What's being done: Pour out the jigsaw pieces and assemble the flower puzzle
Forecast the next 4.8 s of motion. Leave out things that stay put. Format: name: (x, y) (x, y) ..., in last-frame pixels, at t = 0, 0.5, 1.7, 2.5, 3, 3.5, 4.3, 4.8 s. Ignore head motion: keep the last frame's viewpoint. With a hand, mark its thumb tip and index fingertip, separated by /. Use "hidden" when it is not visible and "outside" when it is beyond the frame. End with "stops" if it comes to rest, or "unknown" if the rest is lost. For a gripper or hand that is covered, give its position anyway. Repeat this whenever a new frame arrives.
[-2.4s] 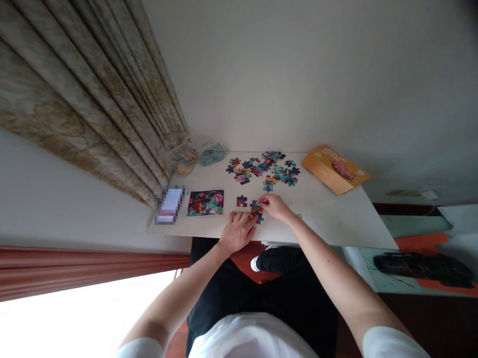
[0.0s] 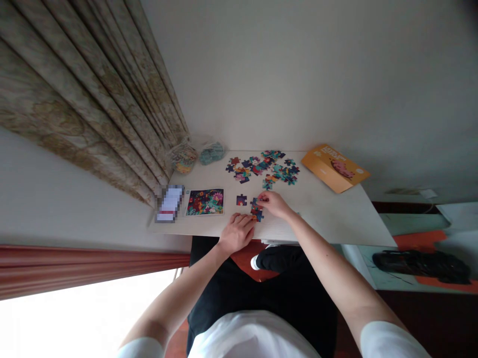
dark multicolored puzzle piece: (255, 202) (259, 199) (270, 196) stops
left hand: (253, 228)/(258, 222) (257, 231)/(264, 222) (251, 217)/(258, 208) (248, 216)/(255, 208) (249, 216)/(256, 207) (249, 215)/(256, 207) (238, 208)/(244, 200) (240, 208)/(243, 202)
right hand: (256, 203)/(256, 200) (259, 196)/(257, 195) (263, 220)/(261, 212) (264, 220)/(262, 211) (263, 220)/(261, 211) (263, 220)/(262, 210) (278, 196)/(275, 197) (242, 164)/(238, 161)

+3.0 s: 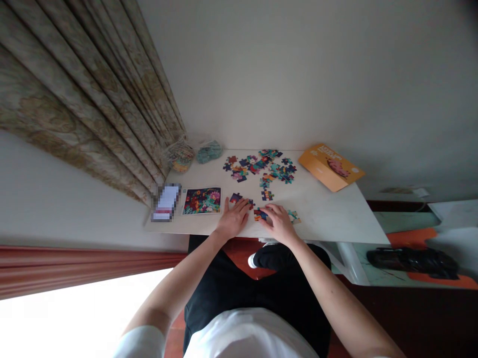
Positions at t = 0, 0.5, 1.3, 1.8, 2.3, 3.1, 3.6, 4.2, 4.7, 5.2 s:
red puzzle piece: (232, 160) (232, 160) (232, 160) (232, 160) (231, 160) (256, 206) (255, 213) (247, 217) stops
left hand: (246, 214)/(253, 206) (246, 214)/(253, 206) (236, 207)/(241, 199) (237, 207)/(240, 201) (239, 206)/(241, 200) (250, 213)/(246, 198) (255, 220)/(255, 205) (246, 225)/(246, 217) (245, 223)/(249, 218) (245, 223)/(250, 219)
right hand: (260, 218)/(258, 209) (260, 219)/(259, 209) (275, 195)/(272, 196) (239, 163)/(236, 160) (232, 166)/(232, 161) (259, 205)/(256, 199) (262, 212)/(255, 202) (261, 221)/(255, 206) (261, 220)/(257, 212) (259, 221)/(253, 218)

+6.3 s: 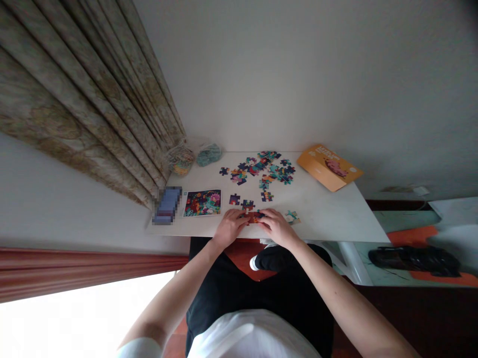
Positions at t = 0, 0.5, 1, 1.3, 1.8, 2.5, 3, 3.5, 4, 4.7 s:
right hand: (260, 223)/(256, 223) (261, 222)/(255, 222) (260, 221)/(256, 207) (260, 222)/(256, 209) (260, 224)/(257, 214) (260, 216)/(258, 209) (260, 213)/(261, 212) (259, 214)/(262, 213) (262, 214)/(260, 212) (262, 219)/(257, 219)

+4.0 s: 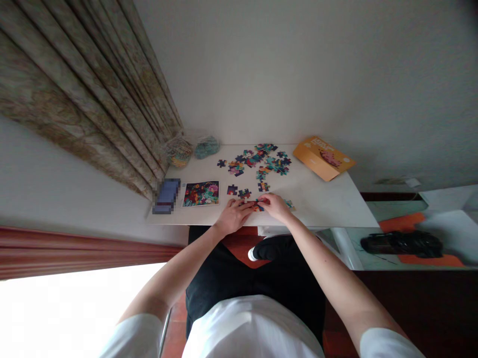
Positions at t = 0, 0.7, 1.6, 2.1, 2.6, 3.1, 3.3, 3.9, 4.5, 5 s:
left hand: (249, 215)/(256, 210) (247, 215)/(257, 210) (241, 197)/(241, 192) (242, 194)/(242, 190) (243, 198)/(242, 192) (244, 195)/(244, 190) (241, 198)/(244, 197) (241, 214)/(246, 210) (241, 213)/(245, 210) (242, 213)/(246, 206)
right hand: (258, 204)/(257, 202) (258, 208)/(253, 208) (252, 218)/(250, 211) (251, 218)/(250, 211) (254, 214)/(255, 208) (258, 210)/(258, 202) (258, 210)/(258, 200) (259, 209)/(258, 202) (261, 206)/(262, 200) (265, 203)/(266, 199)

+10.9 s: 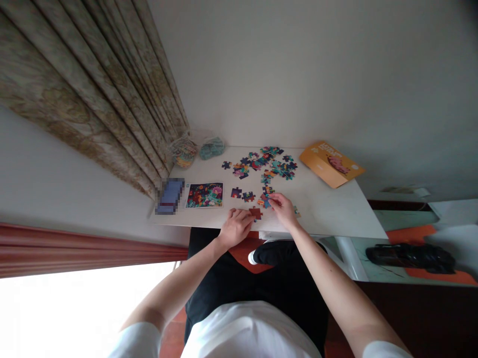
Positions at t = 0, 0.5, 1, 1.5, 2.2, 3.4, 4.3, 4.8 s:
blue and orange puzzle piece: (265, 200) (264, 200) (257, 201) stops
left hand: (251, 222)/(256, 219) (257, 232)/(260, 218) (255, 232)/(260, 219) (255, 231)/(260, 218) (255, 231)/(260, 219) (255, 231)/(259, 221) (248, 226)/(259, 220) (248, 226)/(259, 220)
right hand: (268, 199)/(268, 197) (267, 199)/(267, 196) (260, 199)/(258, 197) (259, 199)/(253, 196) (256, 203)/(253, 198) (256, 205)/(255, 199) stops

